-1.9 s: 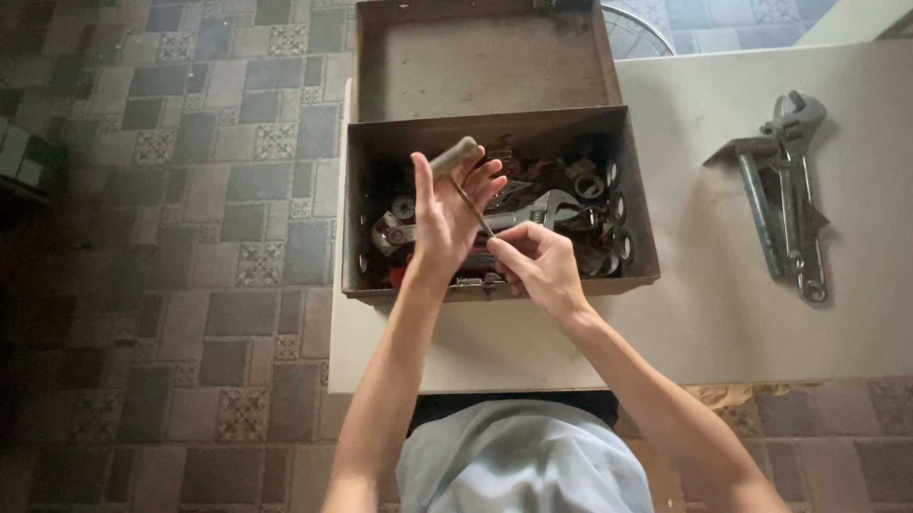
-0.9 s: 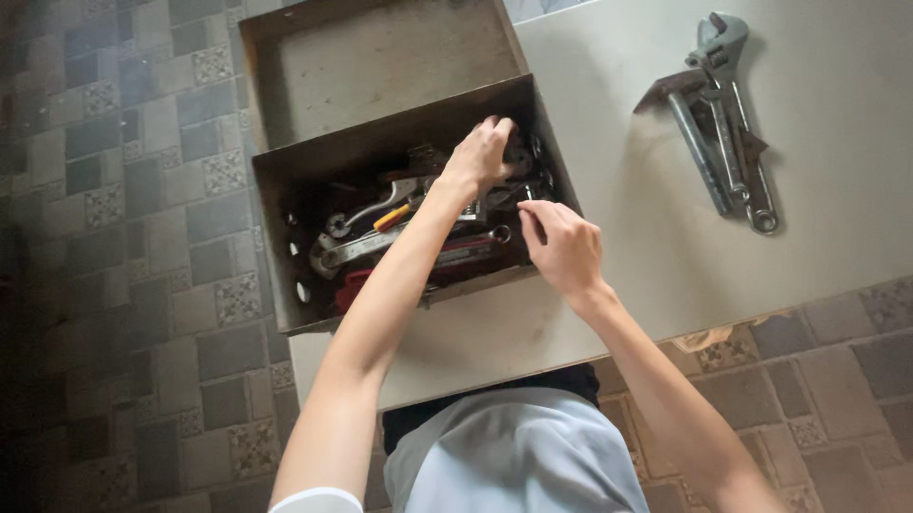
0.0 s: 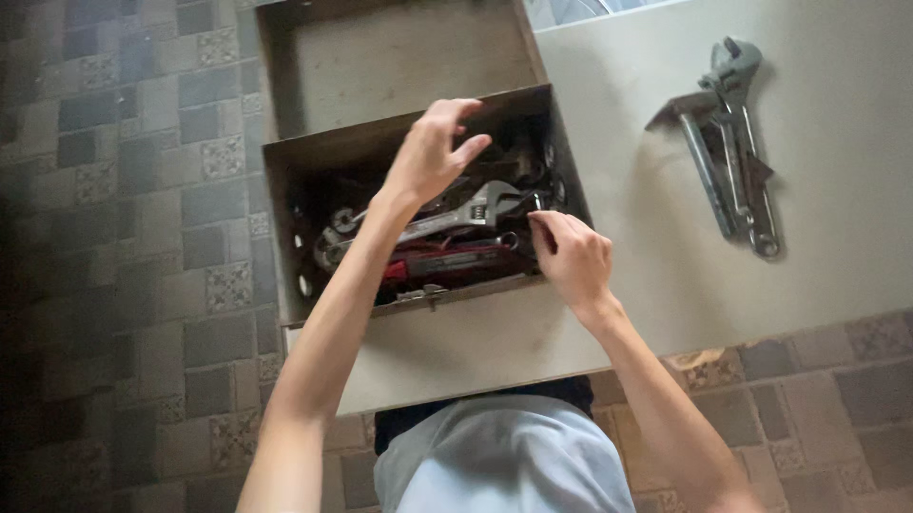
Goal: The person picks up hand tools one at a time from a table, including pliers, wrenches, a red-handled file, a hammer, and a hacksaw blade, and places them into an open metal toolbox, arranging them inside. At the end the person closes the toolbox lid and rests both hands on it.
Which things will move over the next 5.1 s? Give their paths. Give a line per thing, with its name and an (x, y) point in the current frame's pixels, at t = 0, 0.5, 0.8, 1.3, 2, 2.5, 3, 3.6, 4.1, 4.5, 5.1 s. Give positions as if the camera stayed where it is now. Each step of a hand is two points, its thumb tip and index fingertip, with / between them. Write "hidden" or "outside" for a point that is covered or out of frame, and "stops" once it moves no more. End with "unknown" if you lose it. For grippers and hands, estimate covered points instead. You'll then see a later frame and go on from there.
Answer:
metal-handled claw hammer: (700, 157) (700, 157) (700, 157) (700, 157) (700, 157) (666, 159) (666, 156) (690, 113) (608, 54) (416, 142) (378, 189)
left hand: (485, 141)/(476, 103) (382, 243)/(370, 225) (392, 248)/(380, 244) (392, 244)/(383, 243) (660, 225)/(656, 209) (697, 218)/(686, 208) (684, 215)/(675, 207) (672, 174)/(666, 162) (524, 67)/(567, 32) (320, 135)/(391, 79) (263, 178)/(321, 124)
right hand: (536, 224)/(533, 216) (520, 229)/(524, 226) (520, 230)/(526, 226) (519, 224)/(524, 221) (718, 200)/(734, 189) (668, 200)/(682, 195) (673, 196)/(678, 190) (682, 161)/(707, 142) (624, 143)/(651, 106) (465, 208)/(468, 164) (443, 246)/(445, 193)

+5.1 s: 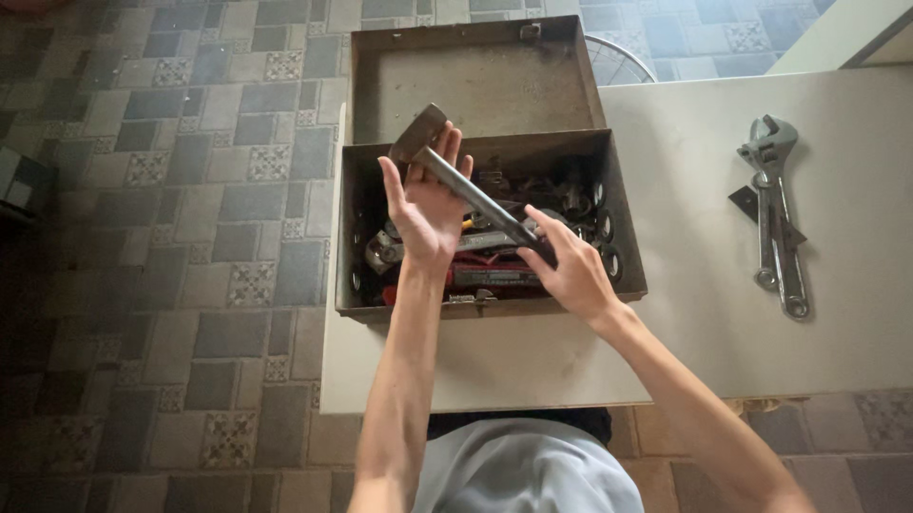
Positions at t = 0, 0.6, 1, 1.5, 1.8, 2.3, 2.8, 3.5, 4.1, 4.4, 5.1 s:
metal-handled claw hammer: (468, 192) (493, 171) (496, 176) (485, 162) (471, 174) (466, 181) (495, 117) (519, 247) (507, 269) (538, 284) (538, 284)
left hand: (376, 165)/(429, 128) (398, 155)/(436, 126) (391, 157)/(448, 125) (378, 147)/(461, 109) (389, 152)/(451, 120) (438, 159)/(453, 138) (488, 149)/(488, 96) (569, 247)/(590, 219) (580, 255)/(598, 238) (567, 205)/(566, 177) (442, 250)/(432, 235)
right hand: (521, 253)/(532, 204) (544, 224)/(508, 229) (545, 224)/(504, 233) (527, 234)/(523, 208) (516, 243)/(525, 206) (512, 246)/(519, 207) (643, 205)/(634, 196) (653, 205)/(641, 199) (646, 205)/(634, 199) (643, 208)/(633, 201) (618, 215)/(614, 207)

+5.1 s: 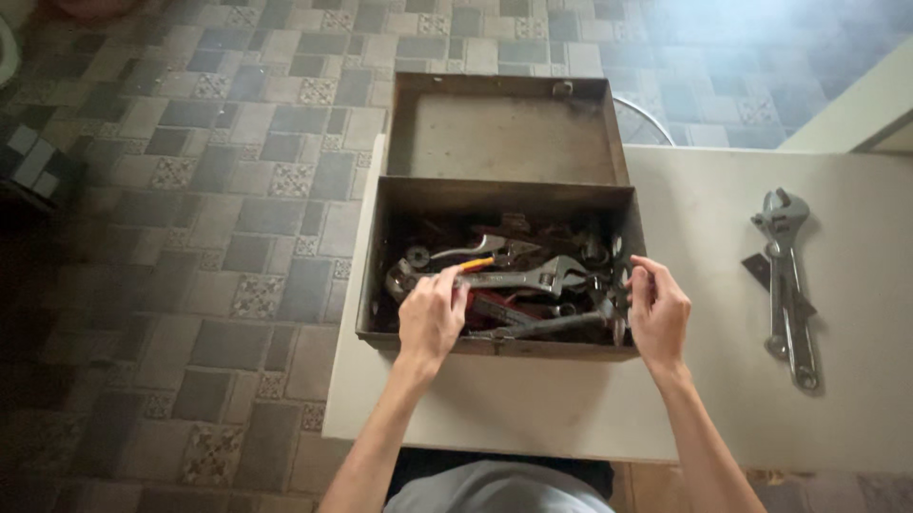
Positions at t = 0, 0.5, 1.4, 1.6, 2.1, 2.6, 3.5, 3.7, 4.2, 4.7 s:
combination wrench: (775, 298) (775, 298) (775, 298) (775, 298) (772, 293) (795, 239) (515, 223) (501, 221) (501, 180) (505, 173)
left hand: (465, 283)/(456, 268) (468, 282)/(453, 272) (773, 295)/(764, 283) (750, 303)/(739, 296) (731, 297)/(727, 304) (779, 236)/(789, 239) (463, 213)/(486, 187) (453, 213)/(474, 187) (455, 174)/(479, 146) (455, 162)/(480, 141)
right hand: (638, 267)/(634, 259) (632, 267)/(630, 259) (771, 333)/(799, 328) (760, 346)/(787, 340) (751, 347)/(773, 338) (791, 313)/(817, 295) (580, 260)/(591, 223) (568, 262)/(576, 225) (568, 242)/(568, 224) (575, 222)/(557, 226)

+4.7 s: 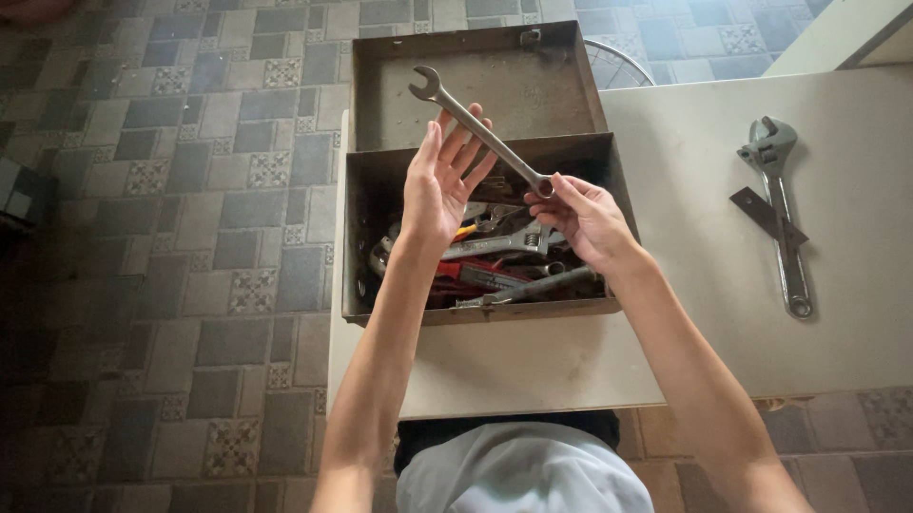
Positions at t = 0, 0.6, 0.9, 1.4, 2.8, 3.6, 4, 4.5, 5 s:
combination wrench: (482, 133) (468, 126) (459, 136) (481, 167) (492, 211) stops
thin metal file: hidden hidden hidden hidden (780, 227) (780, 227) (780, 227) (780, 227) (759, 235)
left hand: (428, 127)/(453, 101) (433, 121)/(447, 92) (445, 128)/(443, 97) (501, 168)/(512, 147) (459, 204)/(460, 188) (475, 244)/(469, 237) (503, 235)/(496, 226) (740, 223)/(738, 215) (739, 250)/(735, 249)
right hand: (559, 176)/(542, 182) (537, 192)/(538, 168) (519, 203)/(519, 178) (589, 222)/(589, 210) (585, 238)/(586, 226) (571, 240)/(573, 229) (594, 234)/(595, 223) (778, 252)/(798, 244) (756, 267)/(770, 270)

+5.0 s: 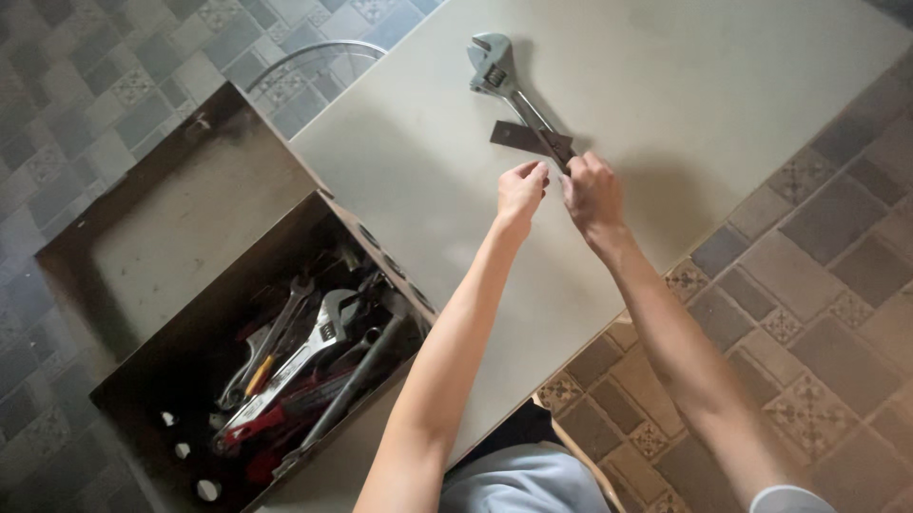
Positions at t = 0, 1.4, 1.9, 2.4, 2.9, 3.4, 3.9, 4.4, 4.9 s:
thin metal file: (546, 145) (219, 293) (212, 359) (208, 342) (205, 336) (180, 364) (198, 355) hidden hidden
left hand: (543, 166)/(544, 162) (154, 328)/(165, 290) (170, 393)/(167, 365) (150, 404)/(140, 365) (158, 401)/(147, 362) (159, 399)/(153, 363) (193, 361)/(180, 338) (295, 339)/(299, 337) (264, 362)/(255, 347)
right hand: (561, 178)/(573, 174) (284, 298)/(284, 288) (254, 359)/(246, 345) (274, 334)/(279, 337) (275, 332)/(282, 343) (243, 386)/(241, 374) (318, 332)/(317, 321) (344, 317)/(343, 308) (345, 320)/(347, 309)

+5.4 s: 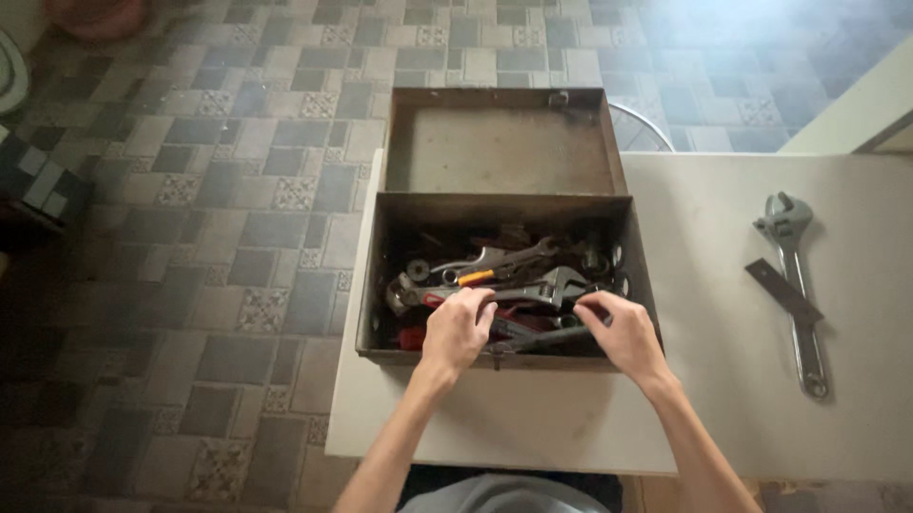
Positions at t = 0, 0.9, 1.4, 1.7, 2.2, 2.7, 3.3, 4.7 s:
dark flat metal blade with two holes: (783, 292) (783, 292) (771, 295) (755, 292) (776, 279) (732, 206) (512, 242) (511, 220)
left hand: (495, 303)/(491, 293) (650, 286)/(651, 269) (761, 302)/(753, 304) (739, 307)/(736, 318) (741, 294)/(741, 303) (668, 211)/(688, 202) (457, 245)/(488, 214) (453, 234)/(489, 206)
right hand: (578, 308)/(580, 300) (728, 288)/(741, 274) (766, 324)/(798, 310) (758, 323)/(784, 307) (777, 308)/(803, 298) (730, 249)/(766, 219) (545, 270)/(552, 220) (558, 252)/(529, 245)

